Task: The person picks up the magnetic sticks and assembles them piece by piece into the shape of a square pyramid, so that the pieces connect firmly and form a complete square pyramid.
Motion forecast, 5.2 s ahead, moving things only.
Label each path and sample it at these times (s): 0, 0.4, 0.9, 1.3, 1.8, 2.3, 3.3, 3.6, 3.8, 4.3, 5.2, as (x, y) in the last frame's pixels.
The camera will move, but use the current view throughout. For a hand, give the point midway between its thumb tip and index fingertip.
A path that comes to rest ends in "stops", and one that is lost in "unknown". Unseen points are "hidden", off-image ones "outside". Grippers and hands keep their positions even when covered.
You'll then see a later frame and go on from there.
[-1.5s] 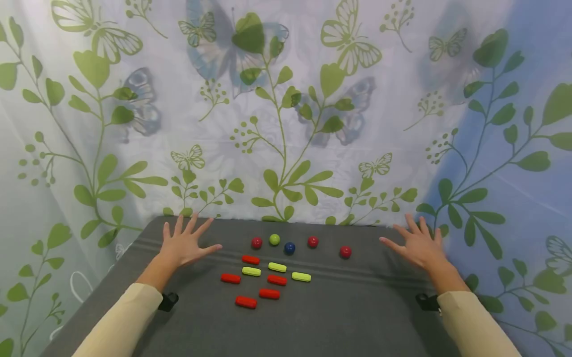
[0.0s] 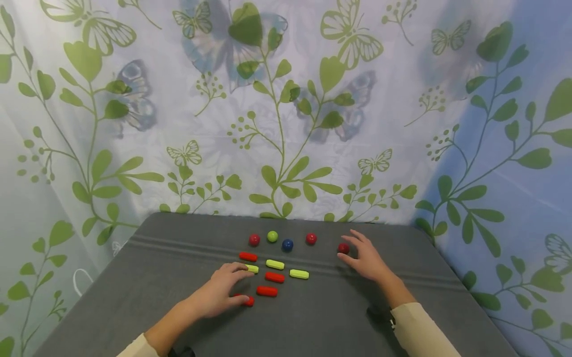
red magnetic stick: (247, 301) (243, 300) (243, 300) (244, 300) (252, 301) (276, 302) (307, 304) (312, 308) (314, 308) (316, 309) (324, 300)
red magnetic ball: (343, 249) (343, 248) (344, 248) (345, 248) (346, 258) (343, 271) (331, 305) (333, 308) (332, 310) (335, 310) (341, 301)
left hand: (255, 289) (255, 303) (248, 304) (248, 304) (260, 306) (285, 307) (314, 309) (318, 313) (319, 314) (309, 279) (295, 245)
right hand: (345, 247) (345, 248) (346, 249) (348, 249) (348, 258) (345, 273) (335, 306) (336, 309) (336, 311) (338, 310) (345, 303)

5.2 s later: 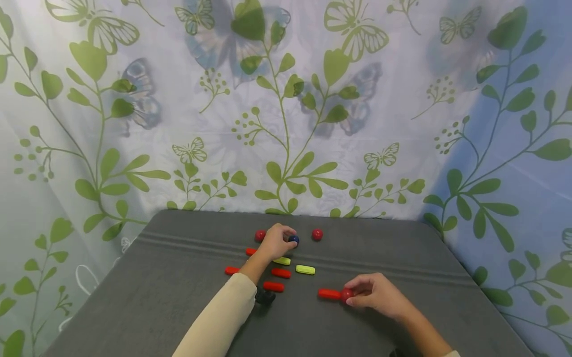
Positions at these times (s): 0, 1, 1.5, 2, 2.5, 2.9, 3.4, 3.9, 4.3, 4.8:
red magnetic ball: (348, 296) (348, 294) (347, 294) (347, 295) (347, 296) (344, 298) (344, 301) (344, 307) (344, 313) (347, 317)
blue magnetic ball: (293, 241) (294, 245) (295, 252) (304, 271) (305, 288) (308, 293) (307, 293) (307, 296) (318, 285) (332, 282)
red magnetic stick: (273, 287) (273, 287) (273, 287) (273, 287) (273, 287) (273, 287) (274, 287) (275, 286) (275, 288) (286, 288)
left hand: (301, 241) (300, 246) (303, 253) (311, 276) (313, 294) (315, 298) (300, 291) (284, 294) (281, 293) (292, 292)
right hand: (352, 298) (352, 296) (352, 296) (351, 295) (352, 298) (348, 300) (339, 296) (328, 303) (331, 298) (337, 298)

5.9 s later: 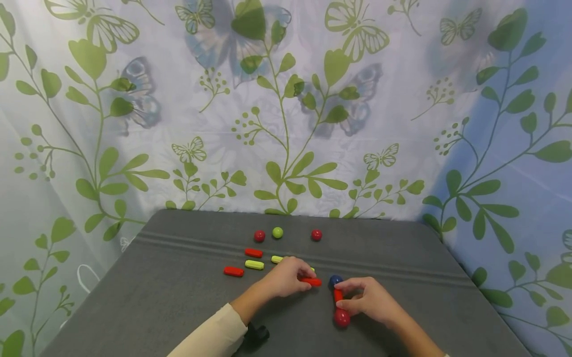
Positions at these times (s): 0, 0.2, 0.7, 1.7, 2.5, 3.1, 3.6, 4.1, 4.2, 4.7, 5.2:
red magnetic stick: (311, 282) (313, 280) (317, 279) (321, 279) (321, 279) (320, 279) (321, 280) (321, 280) stops
red magnetic ball: (316, 235) (316, 235) (316, 235) (316, 235) (317, 235) (317, 235) (317, 240) (318, 240) (317, 242) (313, 260) (307, 280)
left hand: (318, 285) (319, 284) (324, 283) (326, 268) (323, 233) (322, 235) (324, 242) (325, 243) (326, 244) (322, 264) (316, 282)

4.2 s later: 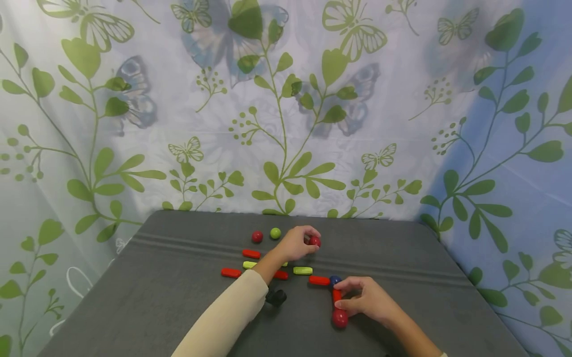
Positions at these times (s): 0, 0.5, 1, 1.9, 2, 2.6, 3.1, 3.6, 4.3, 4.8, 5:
red magnetic stick: (338, 297) (340, 300) (340, 300) (342, 301) (341, 304) (339, 307) (324, 316) (321, 324) stops
red magnetic ball: (340, 318) (342, 321) (343, 321) (343, 323) (343, 324) (337, 328) (306, 318) (301, 319) stops
blue magnetic ball: (335, 282) (338, 284) (338, 284) (339, 285) (339, 286) (339, 291) (342, 311) (341, 325) stops
red magnetic stick: (319, 281) (322, 283) (322, 283) (322, 285) (323, 285) (323, 287) (331, 294) (336, 307) stops
red magnetic ball: (316, 242) (311, 261) (306, 280) (305, 282) (305, 283) (306, 283) (324, 279) (334, 290) stops
left hand: (324, 245) (320, 265) (314, 283) (313, 285) (312, 285) (317, 315) (317, 325) (311, 326) (285, 273) (283, 276) (283, 278)
right hand: (339, 298) (342, 300) (343, 300) (345, 300) (346, 296) (342, 292) (343, 313) (346, 326) (342, 290) (337, 288) (336, 289)

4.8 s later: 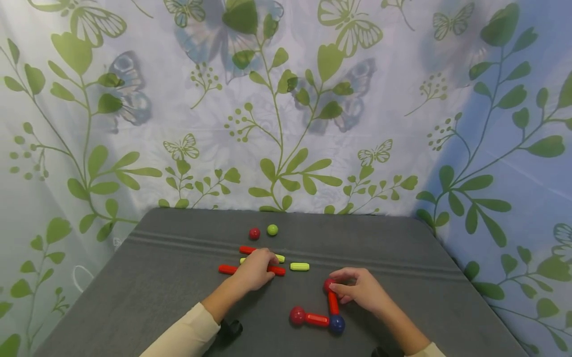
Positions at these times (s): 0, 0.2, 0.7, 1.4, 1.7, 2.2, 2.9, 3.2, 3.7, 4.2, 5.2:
red magnetic stick: (276, 271) (276, 271) (277, 272) (293, 278) (302, 280) (310, 286) stops
left hand: (280, 272) (280, 274) (282, 276) (298, 282) (307, 284) (316, 290) (318, 288) (317, 287) (306, 262) (283, 228) (280, 231)

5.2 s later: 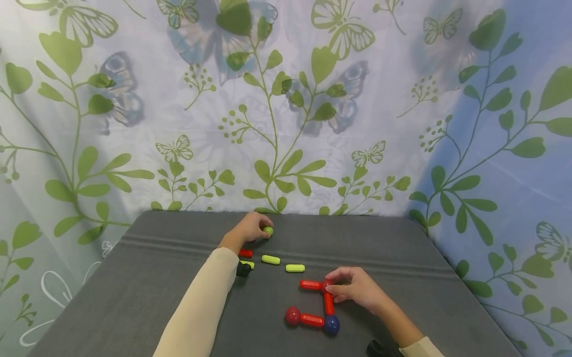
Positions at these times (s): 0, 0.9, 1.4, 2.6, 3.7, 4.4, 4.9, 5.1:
green magnetic ball: (267, 231) (277, 230) (286, 245) (294, 283) stops
left hand: (275, 233) (284, 233) (294, 248) (300, 287) (264, 275) (236, 274) stops

